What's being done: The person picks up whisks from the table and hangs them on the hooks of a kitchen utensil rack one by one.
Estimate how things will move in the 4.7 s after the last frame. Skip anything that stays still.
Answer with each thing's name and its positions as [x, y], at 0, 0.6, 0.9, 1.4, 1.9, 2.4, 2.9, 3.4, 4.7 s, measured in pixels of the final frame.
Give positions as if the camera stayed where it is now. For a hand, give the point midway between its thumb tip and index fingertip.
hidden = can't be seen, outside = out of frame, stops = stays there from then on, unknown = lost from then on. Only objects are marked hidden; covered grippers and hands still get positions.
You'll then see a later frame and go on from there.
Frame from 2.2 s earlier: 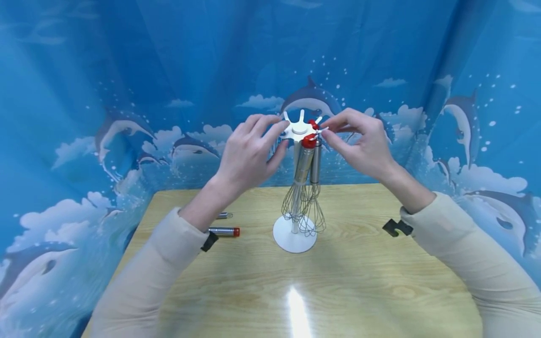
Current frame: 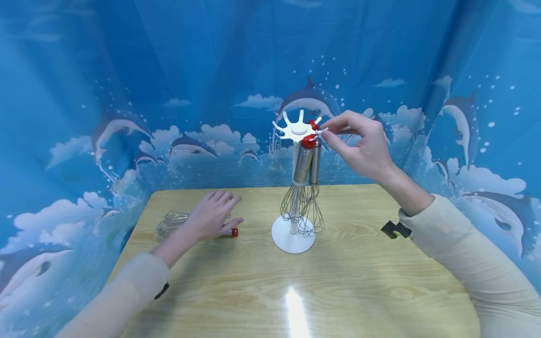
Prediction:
left hand: [241, 209] [234, 221] [230, 224] [228, 228] [227, 233] [225, 236] [227, 234] [228, 235] [237, 230]

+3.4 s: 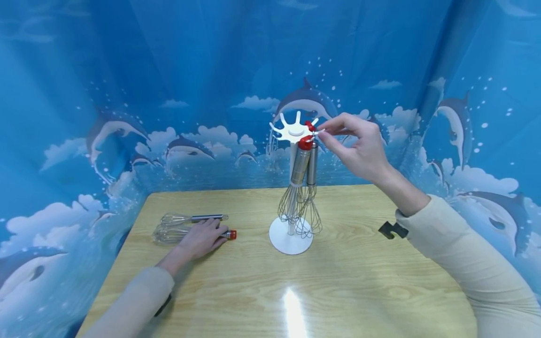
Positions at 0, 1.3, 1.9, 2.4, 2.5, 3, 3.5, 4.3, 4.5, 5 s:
large steel whisk with red cap: [200, 234] [206, 237] [213, 239] [221, 237] [223, 236] [228, 236] [233, 236] [243, 232] [246, 231] [252, 227]
left hand: [225, 236] [235, 231] [243, 233] [247, 227] [248, 226] [251, 222] [254, 221] [261, 217] [262, 216] [265, 208]

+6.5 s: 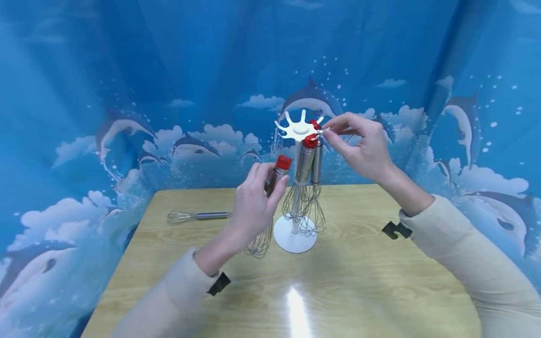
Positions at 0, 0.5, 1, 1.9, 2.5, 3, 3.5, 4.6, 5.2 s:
large steel whisk with red cap: [270, 202] [277, 194] [279, 190] [280, 195] [283, 191] [285, 188] stops
left hand: [283, 174] [292, 167] [294, 160] [298, 162] [299, 162] [298, 161] [298, 161] [290, 162] [281, 169]

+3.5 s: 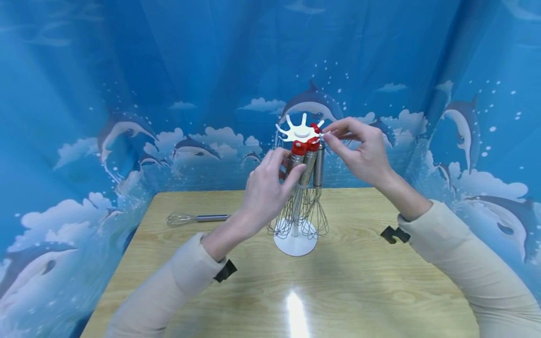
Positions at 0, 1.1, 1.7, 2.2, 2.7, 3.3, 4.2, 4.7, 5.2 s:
left hand: [299, 163] [291, 165] [282, 171] [275, 180] [262, 187] [251, 192] [236, 199] [231, 203] [228, 206]

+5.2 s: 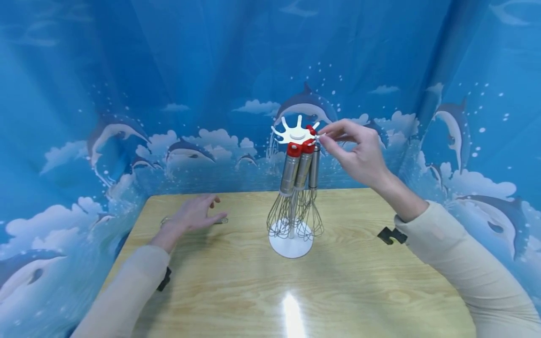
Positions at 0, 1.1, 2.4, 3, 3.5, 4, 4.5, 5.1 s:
left hand: [223, 209] [220, 216] [220, 221] [219, 223] [220, 224] [221, 222] [222, 219] [225, 214]

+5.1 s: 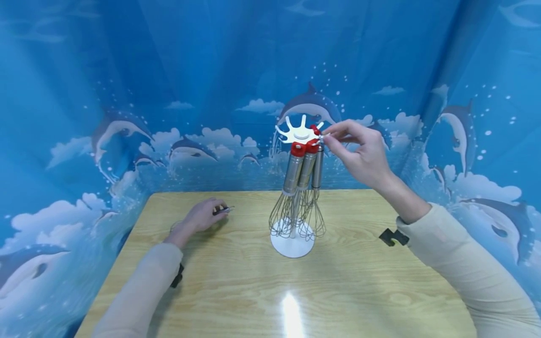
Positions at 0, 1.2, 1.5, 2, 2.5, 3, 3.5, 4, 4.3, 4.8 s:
small all-steel whisk: [204, 220] [218, 202] [221, 199] [227, 196] [232, 196] [235, 195] [239, 193] [247, 192] [247, 190] [249, 188]
left hand: [226, 212] [237, 194] [239, 190] [245, 182] [250, 178] [251, 176] [256, 174] [261, 172] [264, 171] [266, 167]

